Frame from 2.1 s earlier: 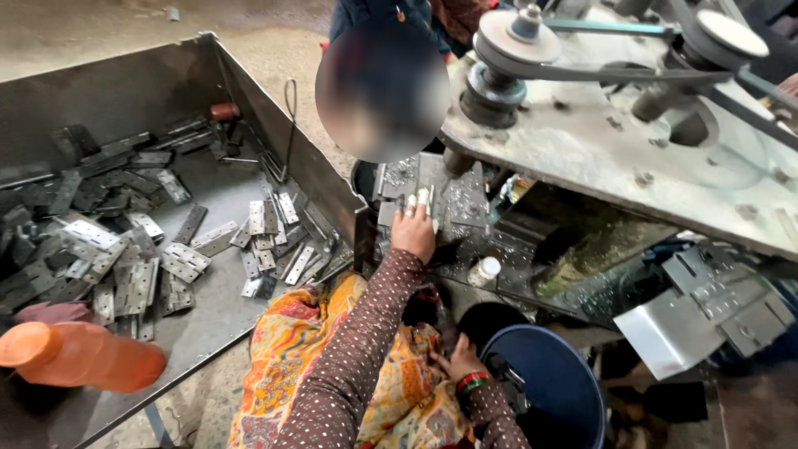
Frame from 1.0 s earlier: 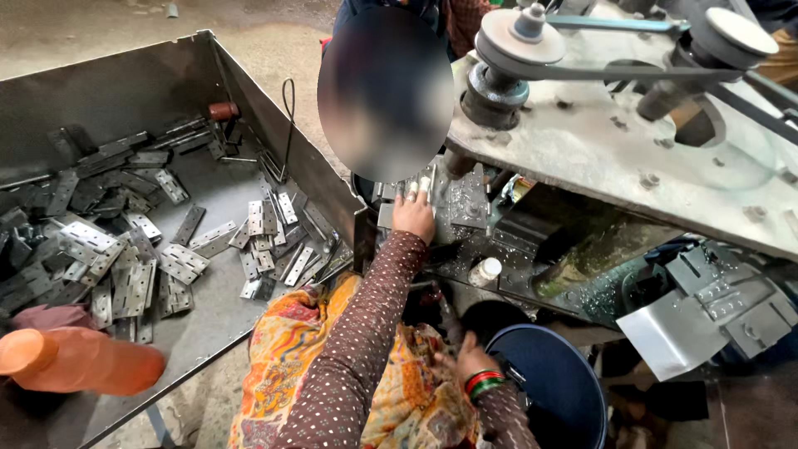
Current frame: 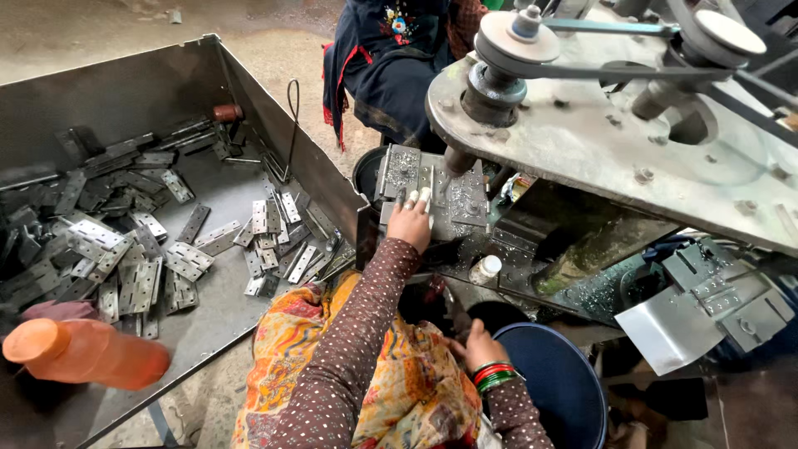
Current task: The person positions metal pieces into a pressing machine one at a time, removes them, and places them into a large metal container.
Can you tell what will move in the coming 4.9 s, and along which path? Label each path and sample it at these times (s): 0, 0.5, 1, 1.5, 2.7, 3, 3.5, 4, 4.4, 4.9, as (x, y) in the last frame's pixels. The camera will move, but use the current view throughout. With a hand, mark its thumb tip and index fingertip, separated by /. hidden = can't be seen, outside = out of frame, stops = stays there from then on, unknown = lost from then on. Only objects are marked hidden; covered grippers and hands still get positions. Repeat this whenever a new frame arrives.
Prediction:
steel hinge: (259, 216) (259, 216) (259, 216) (259, 216) (259, 216) (259, 216) (262, 211) (257, 231) (394, 203) (429, 229)
machine lever handle: (460, 321) (452, 333) (449, 339) (453, 333) (450, 339) (462, 338) (477, 323) (471, 324) stops
left hand: (424, 221)/(422, 218) (428, 219)/(426, 219) (425, 223)/(422, 222) (427, 209)/(424, 208) (429, 208)/(425, 208) (394, 225)/(395, 210) (275, 221)/(260, 209) (266, 244)/(263, 233) (384, 231)/(391, 216) (406, 287)/(407, 263)
right hand: (446, 342)/(476, 325) (437, 348)/(468, 326) (430, 354)/(467, 330) (440, 353)/(475, 334) (430, 349)/(465, 324) (453, 352)/(480, 337) (469, 343)/(499, 330) (460, 342)/(489, 337) stops

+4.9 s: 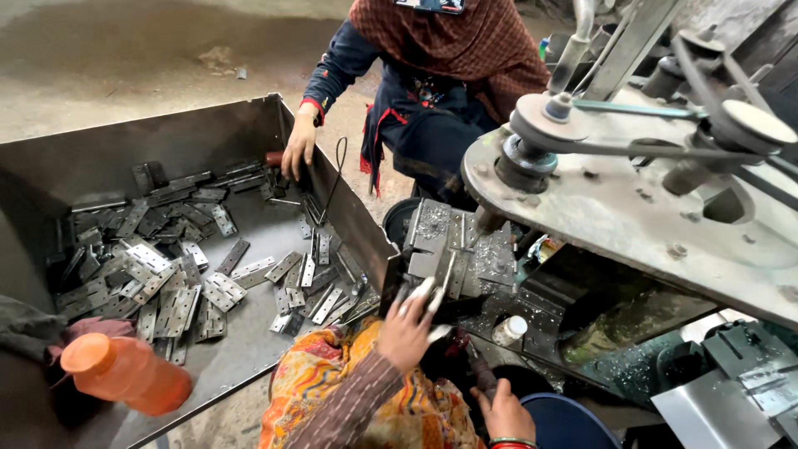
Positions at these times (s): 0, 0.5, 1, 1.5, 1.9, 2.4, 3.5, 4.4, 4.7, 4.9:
left hand: (427, 329)/(430, 306) (365, 332)/(361, 316) (369, 320)/(367, 315) (372, 319)/(375, 317) (367, 314)/(369, 311) (351, 320)/(353, 316) (353, 325)/(355, 320) (351, 347)/(340, 320) (445, 422)/(457, 408) (433, 403)/(445, 381)

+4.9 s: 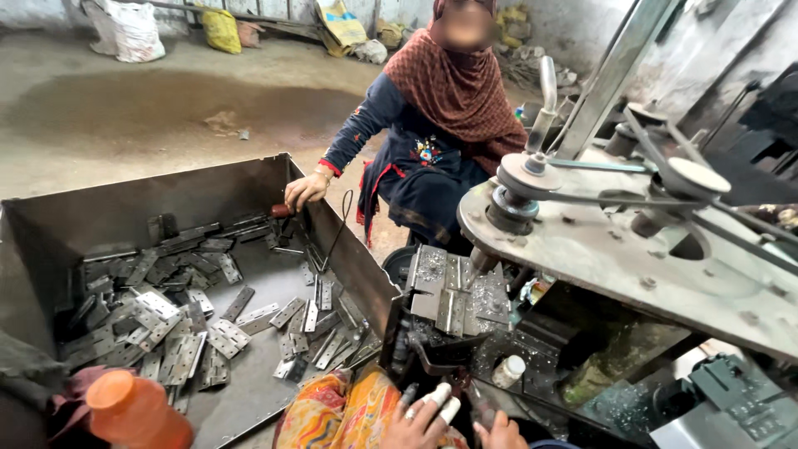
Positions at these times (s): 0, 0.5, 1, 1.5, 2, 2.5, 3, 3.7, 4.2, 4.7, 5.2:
steel hinge: (450, 312) (457, 299) (454, 294) (454, 289) (452, 286) (453, 283) (454, 276) (452, 268) (454, 264) (469, 313) (466, 290)
machine lever handle: (484, 409) (485, 404) (484, 400) (484, 394) (480, 403) (469, 425) (467, 420) (470, 423) (467, 425) (481, 404) (482, 402)
left hand: (442, 427)/(453, 402) (456, 320)/(449, 305) (460, 326)/(448, 301) (458, 310)/(455, 301) (457, 310)/(452, 300) (455, 313)/(451, 303) (455, 301)/(451, 296) (452, 299)/(450, 297) (454, 288)/(452, 288) (457, 336)/(456, 317) (469, 299)/(468, 295)
right hand: (468, 421)/(497, 402) (475, 414)/(499, 413) (475, 414)/(499, 412) (474, 403)/(497, 402) (471, 414)/(494, 411) (460, 440)/(486, 426) (458, 441)/(483, 421) (459, 444)/(487, 416) (450, 444)/(483, 419) (473, 421)/(496, 409) (469, 417)/(496, 404)

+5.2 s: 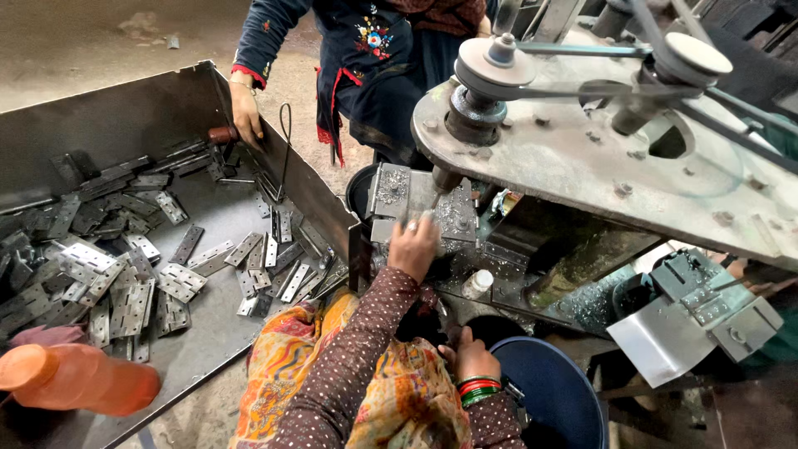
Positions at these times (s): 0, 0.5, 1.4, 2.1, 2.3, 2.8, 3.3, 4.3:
steel hinge: (428, 224) (422, 228) (417, 217) (420, 213) (417, 212) (416, 209) (415, 206) (414, 197)
machine lever handle: (453, 333) (452, 333) (446, 352) (447, 344) (447, 344) (441, 348) (448, 340) (445, 348)
left hand: (432, 234)/(430, 230) (426, 261)/(421, 251) (419, 239)/(417, 235) (420, 239)/(417, 239) (420, 243)/(416, 239) (419, 241)/(415, 238) (420, 234)/(418, 233) (417, 232)/(415, 232)
right hand: (440, 349)/(467, 333) (442, 349)/(470, 334) (431, 367)/(466, 345) (434, 361)/(466, 343) (432, 363)/(463, 337) (426, 369)/(456, 340) (437, 359)/(467, 333) (428, 365)/(462, 334)

